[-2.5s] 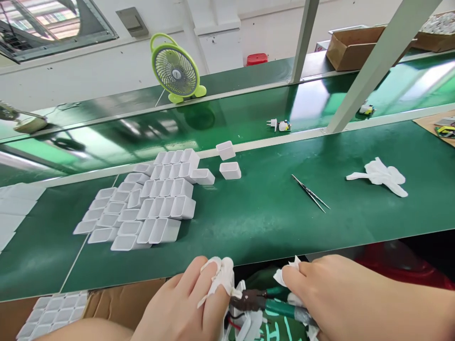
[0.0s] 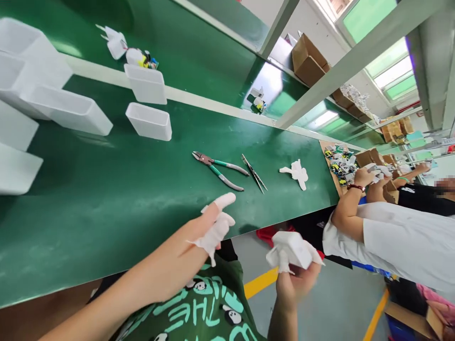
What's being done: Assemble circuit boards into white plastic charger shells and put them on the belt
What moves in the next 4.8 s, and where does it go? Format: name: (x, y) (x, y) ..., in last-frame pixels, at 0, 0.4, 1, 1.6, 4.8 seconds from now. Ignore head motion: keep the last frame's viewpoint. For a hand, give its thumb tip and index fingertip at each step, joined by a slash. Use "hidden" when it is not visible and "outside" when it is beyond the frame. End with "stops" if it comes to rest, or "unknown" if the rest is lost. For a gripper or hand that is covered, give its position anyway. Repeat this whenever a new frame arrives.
white charger with wired plug cap: (290, 250) (283, 236) (282, 237) (287, 243) (175, 268)
right hand: (278, 248)/(295, 238) (277, 239)/(297, 232) (272, 240)/(289, 230) (273, 242)/(285, 233) (233, 229)/(227, 203)

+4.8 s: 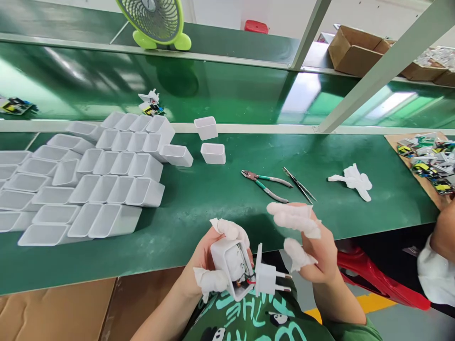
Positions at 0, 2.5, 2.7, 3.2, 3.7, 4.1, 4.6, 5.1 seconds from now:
green-handled cutting pliers: (263, 183) (263, 183) (263, 180) (270, 183) (251, 230) stops
white charger with wired plug cap: (238, 268) (235, 213) (211, 202) (219, 201) (220, 206) (218, 214) (218, 215) (220, 217)
left hand: (224, 286)/(228, 243) (230, 252)/(236, 227) (221, 221)/(224, 203) (220, 206)/(221, 197) (218, 208)/(222, 193) (214, 213)/(219, 197) (218, 213)/(220, 199) (220, 213)/(222, 203)

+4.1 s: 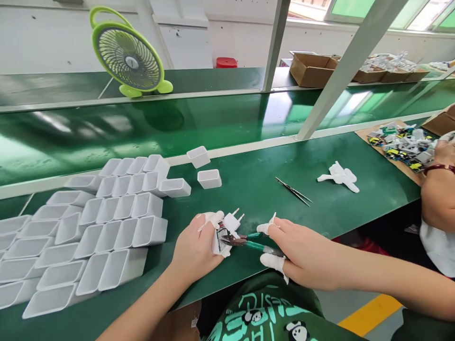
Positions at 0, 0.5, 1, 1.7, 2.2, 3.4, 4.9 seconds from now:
green-handled cutting pliers: (255, 243) (257, 242) (258, 245) (261, 245) (251, 250) (254, 281) hidden
white charger with wired plug cap: (223, 236) (224, 237) (226, 238) (230, 240) (224, 247) (224, 285) hidden
left hand: (219, 236)/(222, 219) (223, 234)/(223, 221) (225, 234)/(226, 224) (223, 237)/(225, 239) (202, 252)/(220, 239) (201, 273)/(216, 271) unknown
right hand: (275, 255)/(268, 248) (272, 254)/(268, 244) (271, 258)/(268, 247) (273, 257)/(274, 251) (265, 265)/(271, 259) (290, 286)/(281, 285) unknown

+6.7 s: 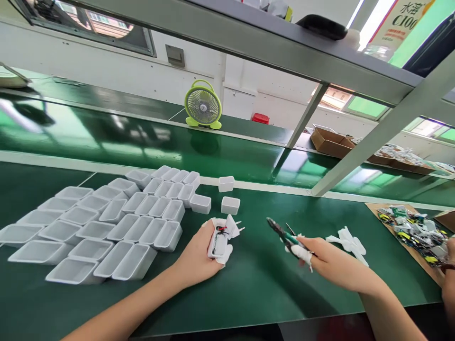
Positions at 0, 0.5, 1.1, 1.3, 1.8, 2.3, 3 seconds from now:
green-handled cutting pliers: (284, 237) (258, 219) (263, 222) stops
white charger with wired plug cap: (220, 240) (216, 244) (229, 258) (251, 232) (275, 208) (271, 208) (271, 208)
left hand: (221, 244)/(226, 234) (231, 256)/(232, 233) (226, 281)/(231, 224) (205, 221)/(228, 214) (213, 219)/(202, 240) (213, 220)/(227, 227) (196, 206)/(227, 206)
right hand: (295, 247)/(296, 262) (259, 235)/(258, 218) (229, 279)/(241, 263) (248, 242)/(252, 228) (274, 216)/(278, 213) (281, 213)/(295, 197) (282, 207)/(259, 205)

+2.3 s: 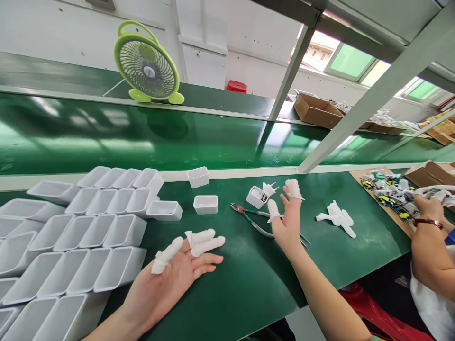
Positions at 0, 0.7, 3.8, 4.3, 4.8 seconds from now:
left hand: (178, 238)/(203, 240) (151, 223)/(201, 210) unknown
right hand: (270, 205)/(284, 182) (270, 199)/(244, 198) unknown

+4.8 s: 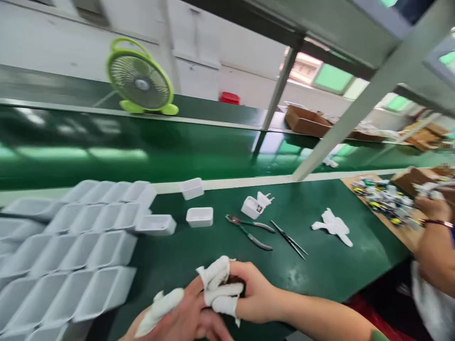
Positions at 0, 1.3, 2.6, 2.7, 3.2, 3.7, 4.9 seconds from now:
empty white plastic charger shell: (199, 217) (184, 250) (196, 294) (195, 293) (195, 289) (189, 291) (199, 297)
circuit board with white plug cap: (330, 162) (330, 162) (330, 162) (330, 162) (330, 162) (330, 162) (243, 171)
left hand: (165, 313)/(219, 283) (181, 263)/(187, 244) (187, 313)/(192, 269) (186, 313)/(192, 267) (193, 312)/(196, 263) (192, 303)/(191, 262) (199, 303)/(202, 265)
right hand: (193, 335)/(202, 302) (226, 253)/(217, 235) (202, 315)/(202, 259) (204, 314)/(203, 258) (199, 320)/(198, 259) (230, 287)/(214, 249) (243, 179)/(244, 173)

